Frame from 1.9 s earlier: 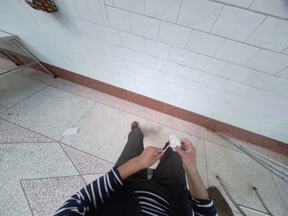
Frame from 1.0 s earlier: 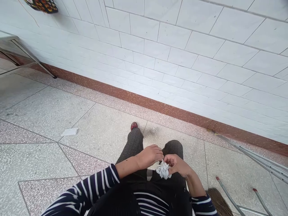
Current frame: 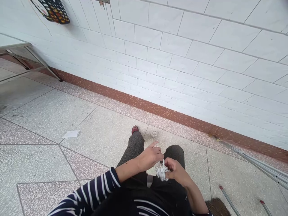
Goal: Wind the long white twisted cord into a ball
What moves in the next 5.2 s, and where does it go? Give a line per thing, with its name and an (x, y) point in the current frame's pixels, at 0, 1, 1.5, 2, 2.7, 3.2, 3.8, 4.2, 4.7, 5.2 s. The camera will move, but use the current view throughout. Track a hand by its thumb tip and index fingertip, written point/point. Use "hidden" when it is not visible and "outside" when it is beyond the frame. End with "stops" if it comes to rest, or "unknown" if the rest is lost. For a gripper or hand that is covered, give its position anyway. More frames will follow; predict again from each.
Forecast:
white twisted cord ball: (162, 172) (169, 158) (171, 160) (161, 171) (178, 155) (175, 151) (178, 148) (162, 169) (171, 158) (168, 152)
left hand: (163, 159)/(160, 162) (158, 167)/(159, 169) (162, 163)/(159, 167) (162, 161)/(161, 164) (164, 160)/(161, 164) (165, 169)/(161, 172) (161, 163)/(156, 169) (162, 156)/(160, 161) (159, 160)/(156, 165) (162, 161)/(160, 163)
right hand: (164, 174)/(166, 168) (168, 161)/(167, 153) (171, 161)/(173, 156) (163, 171)/(162, 163) (178, 158)/(179, 152) (175, 152)/(178, 148) (177, 152)/(180, 146) (162, 175)/(162, 165) (171, 163)/(171, 151) (169, 156)/(168, 148)

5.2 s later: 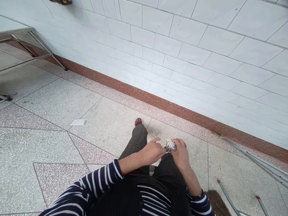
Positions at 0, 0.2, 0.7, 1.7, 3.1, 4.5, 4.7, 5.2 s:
white twisted cord ball: (171, 146) (163, 158) (172, 150) (165, 157) (181, 143) (170, 162) (176, 149) (164, 157)
left hand: (164, 153)/(162, 156) (162, 149)/(162, 152) (164, 158)/(162, 165) (165, 149)/(164, 154) (161, 161)/(155, 166) (165, 154)/(162, 159) (162, 161)/(158, 166) (165, 148)/(164, 151)
right hand: (171, 149)/(171, 142) (164, 160)/(163, 152) (172, 154)/(175, 146) (165, 161)/(166, 146) (177, 145)/(183, 142) (171, 165)/(173, 150) (175, 151)/(178, 142) (163, 162)/(166, 150)

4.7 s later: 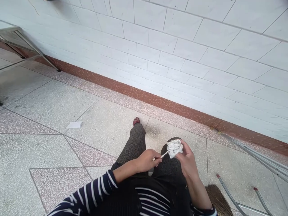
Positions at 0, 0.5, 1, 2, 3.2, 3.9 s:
white twisted cord ball: (175, 148) (162, 157) (176, 143) (168, 150) (159, 166) (172, 145)
left hand: (161, 160)/(156, 166) (163, 147)/(162, 150) (162, 161)/(158, 166) (162, 160)/(159, 165) (160, 153)/(158, 156) (159, 141)/(158, 143)
right hand: (173, 150)/(176, 141) (162, 161)/(164, 150) (173, 147)/(178, 140) (168, 155)/(173, 145) (160, 167)/(158, 160) (171, 150)/(172, 143)

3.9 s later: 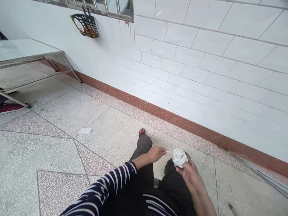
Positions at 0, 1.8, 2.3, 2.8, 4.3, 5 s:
white twisted cord ball: (180, 158) hidden (166, 157) (184, 154) (174, 155) (174, 155)

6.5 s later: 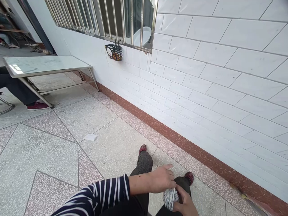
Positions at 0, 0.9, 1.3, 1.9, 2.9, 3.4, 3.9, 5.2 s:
white twisted cord ball: (171, 199) (207, 177) (209, 167) (195, 163) (174, 193) (168, 195) (190, 184) (191, 191)
left hand: (171, 184)/(169, 187) (172, 188)/(170, 194) (166, 181)/(167, 187) (183, 168)/(183, 172) (175, 183)/(176, 185) (178, 182)/(178, 185) (175, 178)/(172, 184) (180, 174)/(182, 173)
right hand: (174, 205)/(168, 186) (208, 179)/(216, 174) (214, 170)/(214, 162) (194, 168)/(200, 156) (173, 196)/(174, 184) (170, 200)/(169, 186) (192, 188)/(194, 179) (196, 198)/(192, 176)

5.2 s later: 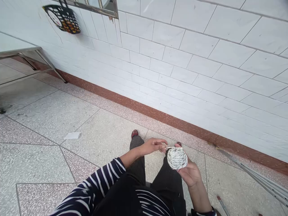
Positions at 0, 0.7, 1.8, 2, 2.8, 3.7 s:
white twisted cord ball: (177, 158) (179, 152) (179, 147) (186, 147) (199, 142) (184, 143)
left hand: (167, 148)/(169, 146) (166, 147)/(166, 147) (168, 142)/(168, 147) (162, 144)/(160, 148) (163, 141)/(163, 146) (181, 144)/(182, 144)
right hand: (181, 162)/(177, 146) (182, 157)/(179, 143) (183, 151)/(182, 139) (189, 151)/(186, 141) (205, 147)/(203, 133) (194, 135)/(190, 130)

